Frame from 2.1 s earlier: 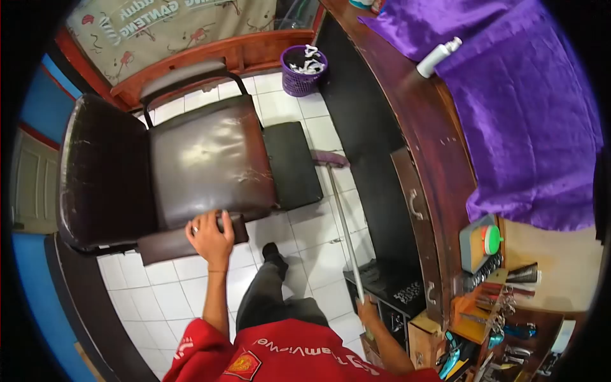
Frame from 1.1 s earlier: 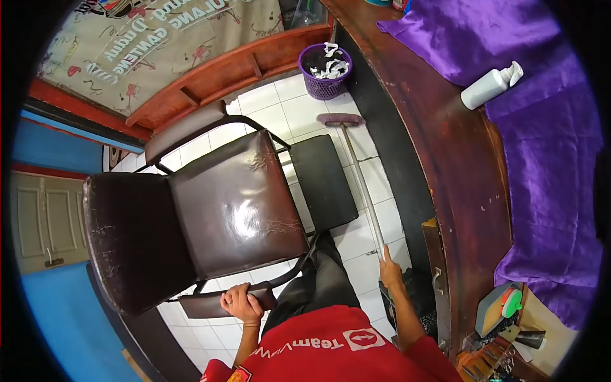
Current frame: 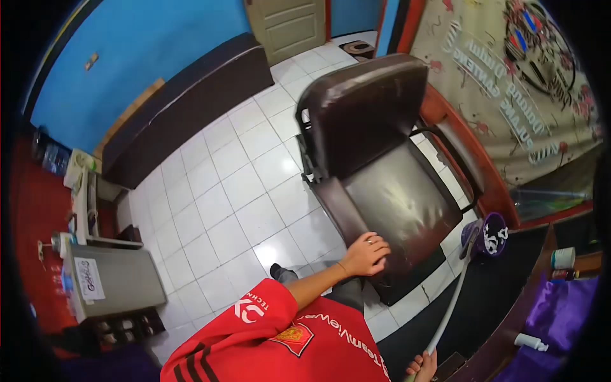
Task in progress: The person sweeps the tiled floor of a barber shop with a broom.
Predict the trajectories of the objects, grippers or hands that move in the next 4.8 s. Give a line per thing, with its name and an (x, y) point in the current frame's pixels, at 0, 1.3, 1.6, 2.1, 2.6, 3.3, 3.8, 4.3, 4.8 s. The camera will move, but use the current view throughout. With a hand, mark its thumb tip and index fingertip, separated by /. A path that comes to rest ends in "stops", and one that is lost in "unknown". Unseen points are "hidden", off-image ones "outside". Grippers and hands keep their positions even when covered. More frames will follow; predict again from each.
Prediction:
broom with grey handle and purple head: (456, 291) (211, 104) (216, 133) (227, 95) (197, 71) (199, 55) (229, 47) (257, 20) (268, 13)
left hand: (382, 260)/(389, 252) (222, 166)/(208, 140) (235, 142)/(234, 138) (254, 120)/(251, 122) (221, 75)/(218, 79) (227, 62)/(226, 65) (240, 73)/(239, 71) (267, 35)/(264, 36) (283, 35)/(280, 38)
right hand: (429, 355)/(429, 346) (202, 189)/(227, 166) (217, 142)/(229, 142) (241, 21)/(226, 44) outside/(199, 1) outside/(189, 4) (243, 3)/(237, 11) outside outside

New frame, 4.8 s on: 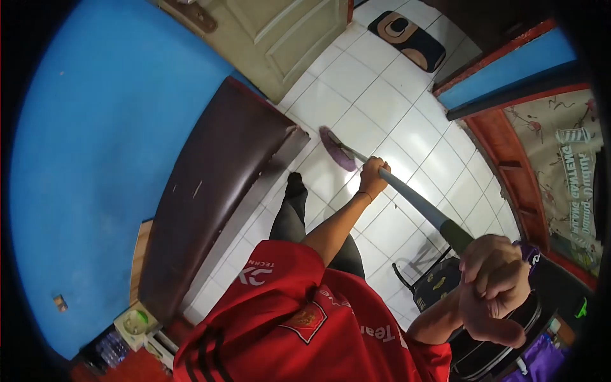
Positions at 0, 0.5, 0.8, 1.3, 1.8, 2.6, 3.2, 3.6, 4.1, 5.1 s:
broom with grey handle and purple head: (387, 176) (387, 178) (355, 195) (394, 228) (410, 351) (454, 253) (466, 317) (470, 293) (521, 302) (551, 235)
left hand: (387, 164)/(381, 171) (397, 210)/(390, 194) (359, 230)/(349, 225) (383, 212)/(378, 207) (395, 345)/(394, 337) (433, 239)/(432, 236) (435, 312)/(440, 309) (444, 270)/(448, 269) (495, 295)/(493, 290) (520, 223)/(520, 219)

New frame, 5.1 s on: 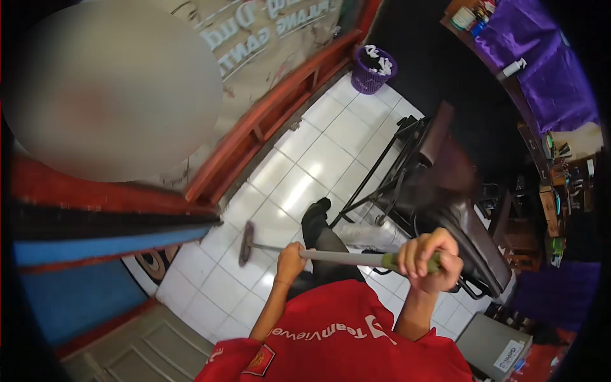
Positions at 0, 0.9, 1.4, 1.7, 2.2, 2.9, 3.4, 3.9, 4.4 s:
broom with grey handle and purple head: (310, 254) (442, 68) (433, 51) (435, 46) (434, 36) (415, 27) (394, 27) (387, 21) (414, 25)
left hand: (306, 253)/(301, 252) (431, 96)/(427, 92) (429, 72)/(427, 71) (425, 73)/(426, 72) (427, 65)/(427, 64) (408, 59)/(410, 58) (385, 60)/(387, 58) (377, 48)/(378, 47) (409, 58)/(409, 57)
right hand: (451, 254)/(428, 255) (486, 55)/(486, 66) (450, 24)/(448, 35) (468, 23)/(466, 29) (468, 8)/(470, 13) outside outside outside outside

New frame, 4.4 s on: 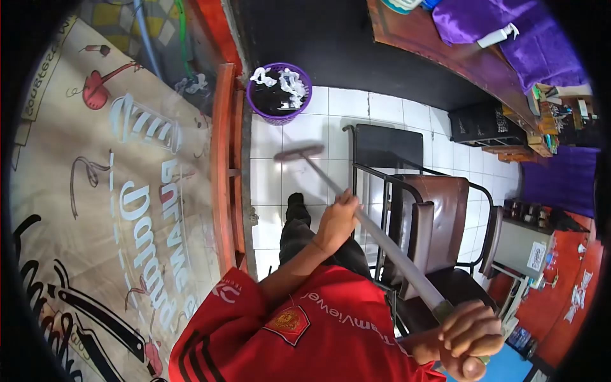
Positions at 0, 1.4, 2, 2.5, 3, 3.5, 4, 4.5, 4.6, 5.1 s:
broom with grey handle and purple head: (361, 216) (370, 357) (341, 308) (327, 347) (289, 333) (306, 362) (293, 340) (321, 347) (313, 333) (343, 347)
left hand: (358, 209)/(358, 203) (367, 326)/(366, 325) (340, 276)/(338, 270) (339, 308)/(337, 309) (295, 295)/(294, 292) (320, 330)/(314, 331) (303, 308)/(300, 310) (330, 319)/(323, 319) (322, 293)/(317, 293) (336, 315)/(334, 312)
right hand: (471, 369)/(467, 356) outside outside outside outside outside outside outside outside outside

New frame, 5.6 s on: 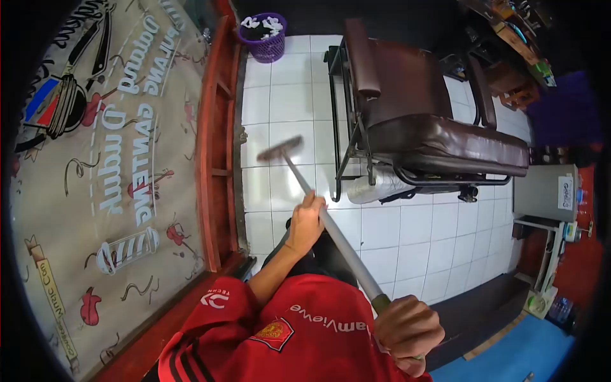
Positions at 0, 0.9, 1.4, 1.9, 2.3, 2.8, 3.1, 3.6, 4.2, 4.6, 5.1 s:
broom with grey handle and purple head: (325, 217) (294, 252) (273, 206) (329, 219) (331, 220) (232, 175) (211, 208) (178, 178) (192, 220) (217, 263) (193, 285)
left hand: (320, 212)/(322, 206) (310, 246)/(308, 245) (303, 169)/(300, 180) (337, 209)/(334, 208) (336, 210)/(333, 212) (271, 155)/(266, 155) (248, 191)/(245, 191) (228, 145)/(224, 147) (228, 193)/(221, 192) (244, 240)/(243, 241) (212, 245)/(216, 251)
right hand: (399, 351)/(393, 346) (316, 349)/(320, 353) (252, 301)/(277, 293) (421, 172)/(414, 177) (447, 154)/(435, 166) (183, 177)/(216, 183) (144, 148)/(166, 160) (40, 155)/(67, 158) (103, 198)/(119, 199) (141, 223)/(156, 229) (132, 317)/(153, 310)

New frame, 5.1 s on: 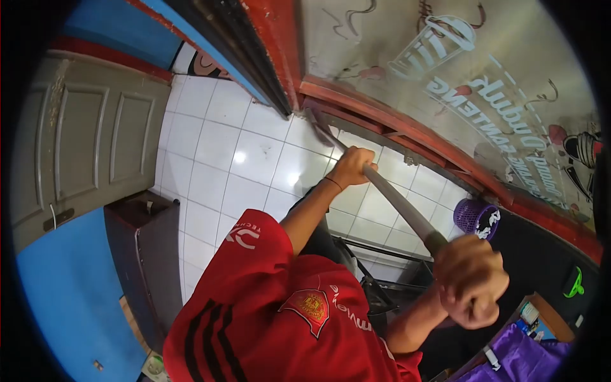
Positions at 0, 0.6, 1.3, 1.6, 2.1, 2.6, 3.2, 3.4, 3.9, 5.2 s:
broom with grey handle and purple head: (371, 175) (338, 273) (290, 324) (253, 301) (225, 333) (213, 273) (252, 341) (262, 280) (196, 168) (120, 93)
left hand: (374, 168)/(364, 167) (360, 247)/(345, 249) (303, 303)/(304, 298) (267, 282)/(270, 279) (250, 322)/(249, 319) (232, 251)/(231, 250) (288, 314)/(286, 310) (292, 260)/(292, 256) (229, 159)/(229, 157) (163, 92)/(156, 91)
right hand: (489, 300)/(458, 298) outside outside outside outside (231, 360)/(227, 354) outside outside (200, 258)/(198, 254) (77, 51)/(80, 59)

